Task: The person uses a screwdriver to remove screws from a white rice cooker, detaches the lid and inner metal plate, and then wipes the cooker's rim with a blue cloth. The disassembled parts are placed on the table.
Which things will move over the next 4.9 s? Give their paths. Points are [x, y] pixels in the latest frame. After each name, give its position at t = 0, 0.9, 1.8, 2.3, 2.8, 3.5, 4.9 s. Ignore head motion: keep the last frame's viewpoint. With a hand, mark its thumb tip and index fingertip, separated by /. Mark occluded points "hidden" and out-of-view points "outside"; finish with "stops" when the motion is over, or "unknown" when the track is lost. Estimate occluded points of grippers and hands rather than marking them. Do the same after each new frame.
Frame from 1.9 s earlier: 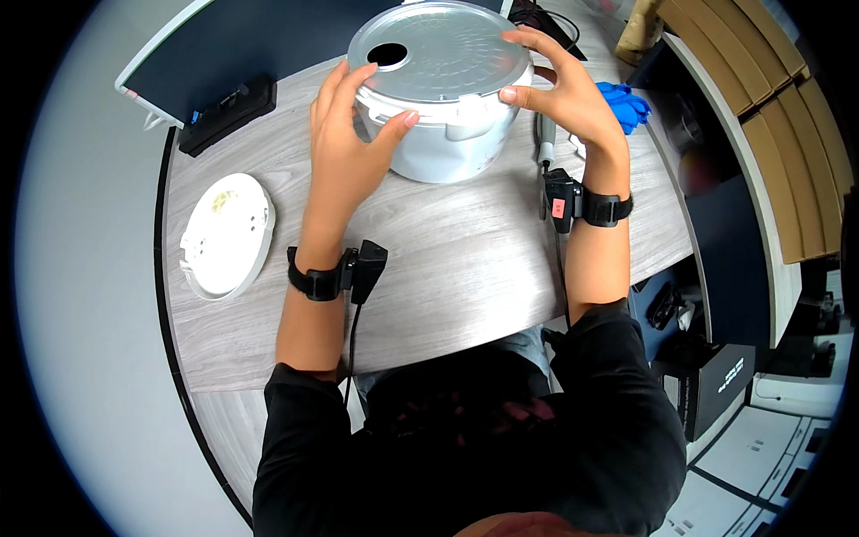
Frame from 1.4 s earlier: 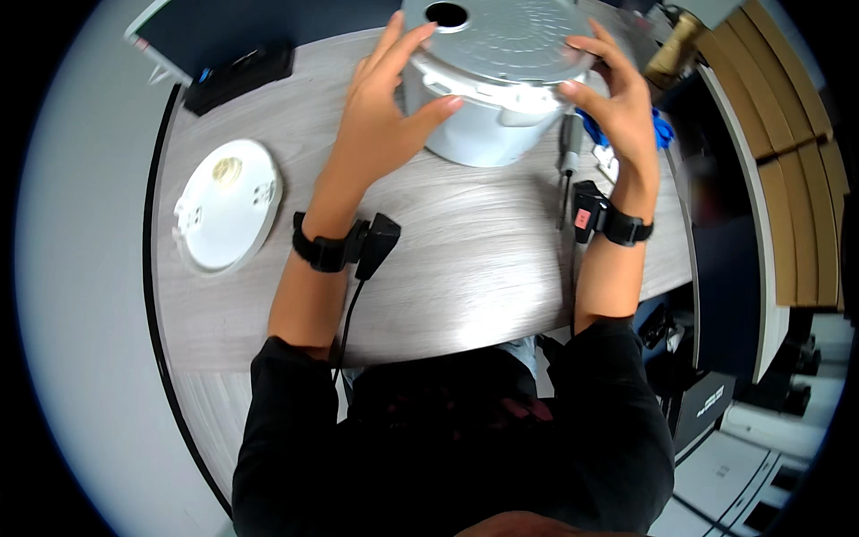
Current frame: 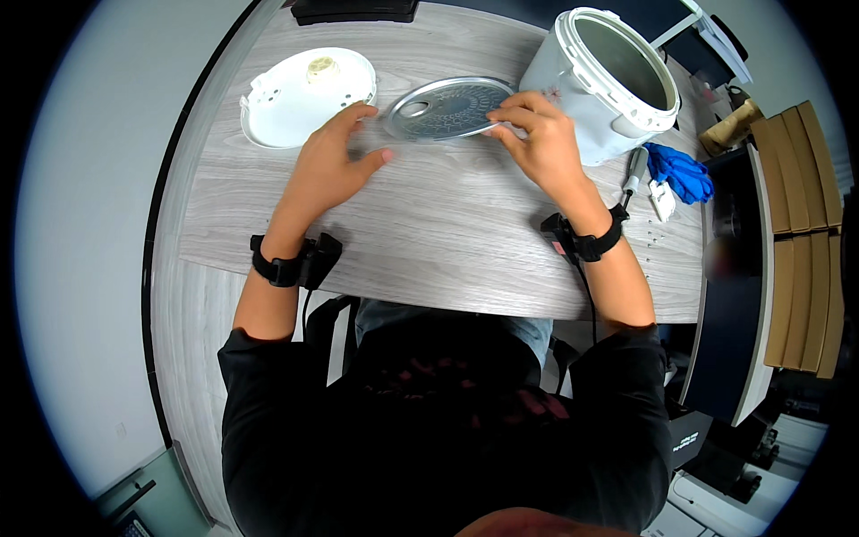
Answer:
white rice cooker body: [599, 89] [599, 89] [618, 96] [616, 106] [635, 120] [635, 118] [575, 85]
round metal inner plate: [450, 109] [440, 110] [485, 102] stops
blue cloth: [679, 172] [679, 172] [679, 172] [679, 172] [683, 174] [725, 187] [653, 142]
gray-handled screwdriver: [632, 180] [632, 180] [626, 187] [633, 186] [611, 213] stops
left hand: [387, 155]/[376, 111] [394, 136]/[390, 101] [611, 130]/[628, 92] [586, 127]/[608, 97] [585, 172]/[608, 157] [632, 228]/[668, 184] [558, 131]/[581, 102]
right hand: [489, 129]/[492, 116] [444, 160]/[451, 147] [607, 189]/[617, 172] [617, 188]/[629, 170] [659, 168]/[661, 136] [707, 178]/[737, 160] [603, 154]/[626, 92]

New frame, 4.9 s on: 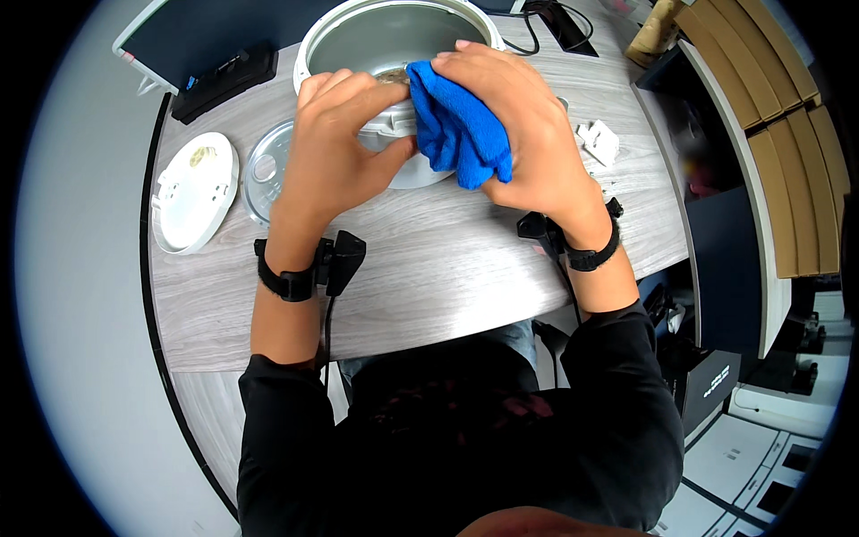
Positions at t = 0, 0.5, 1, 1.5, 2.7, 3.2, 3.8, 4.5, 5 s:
blue cloth: [456, 124] [488, 121] [478, 137] [495, 128] [521, 112] [525, 101] [515, 112] [522, 101] [524, 103]
left hand: [409, 139]/[413, 99] [425, 140]/[414, 96] [428, 137]/[419, 93] [428, 136]/[414, 96] [430, 134]/[410, 98] [431, 133]/[408, 99] [431, 136]/[411, 97] [426, 135]/[410, 97] [415, 139]/[413, 94]
right hand: [465, 143]/[438, 65] [506, 148]/[464, 72] [482, 158]/[452, 87] [498, 141]/[471, 77] [519, 120]/[483, 63] [523, 106]/[492, 49] [517, 121]/[482, 65] [524, 105]/[486, 55] [523, 106]/[491, 52]

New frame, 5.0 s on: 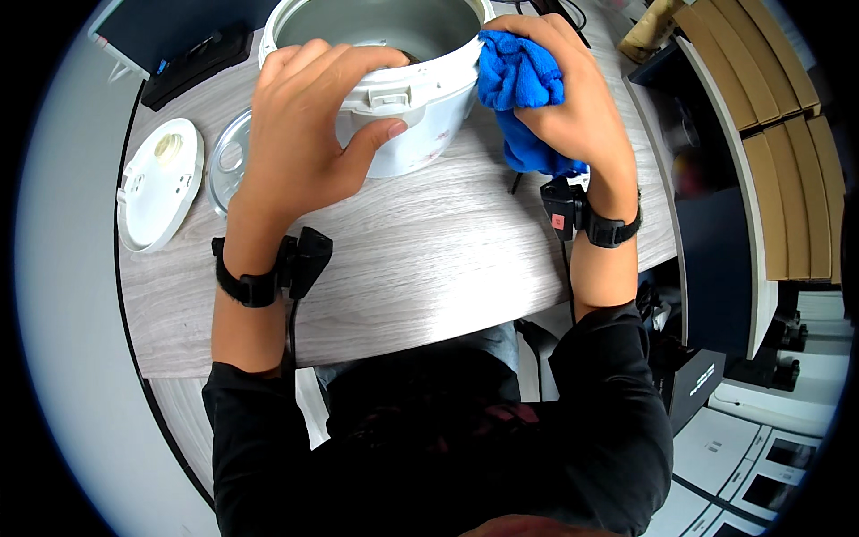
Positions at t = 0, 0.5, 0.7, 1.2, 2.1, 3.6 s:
blue cloth: [522, 87] [485, 116] [502, 107] [507, 106] [504, 130] [518, 126]
left hand: [396, 123]/[396, 72] [404, 133]/[370, 84] [404, 133]/[378, 82] [403, 123]/[389, 78] [404, 121]/[411, 68] [407, 117]/[413, 69]
right hand: [518, 91]/[488, 30] [484, 133]/[450, 61] [505, 126]/[466, 59] [516, 117]/[473, 57] [519, 140]/[468, 94] [542, 136]/[487, 79]

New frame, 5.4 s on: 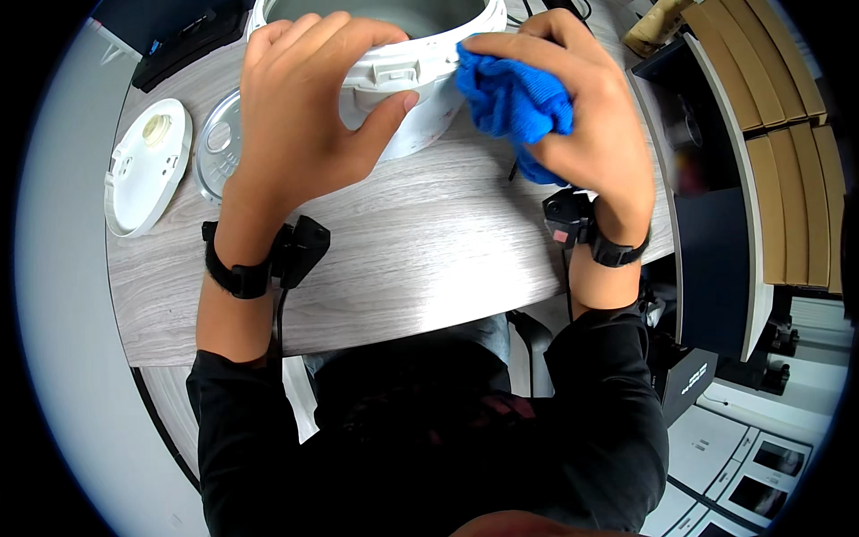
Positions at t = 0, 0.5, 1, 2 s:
blue cloth: [514, 102] [514, 97] [518, 87] [544, 74]
right hand: [519, 104]/[479, 45] [517, 100]/[483, 43] [525, 101]/[488, 40] [539, 81]/[515, 16]

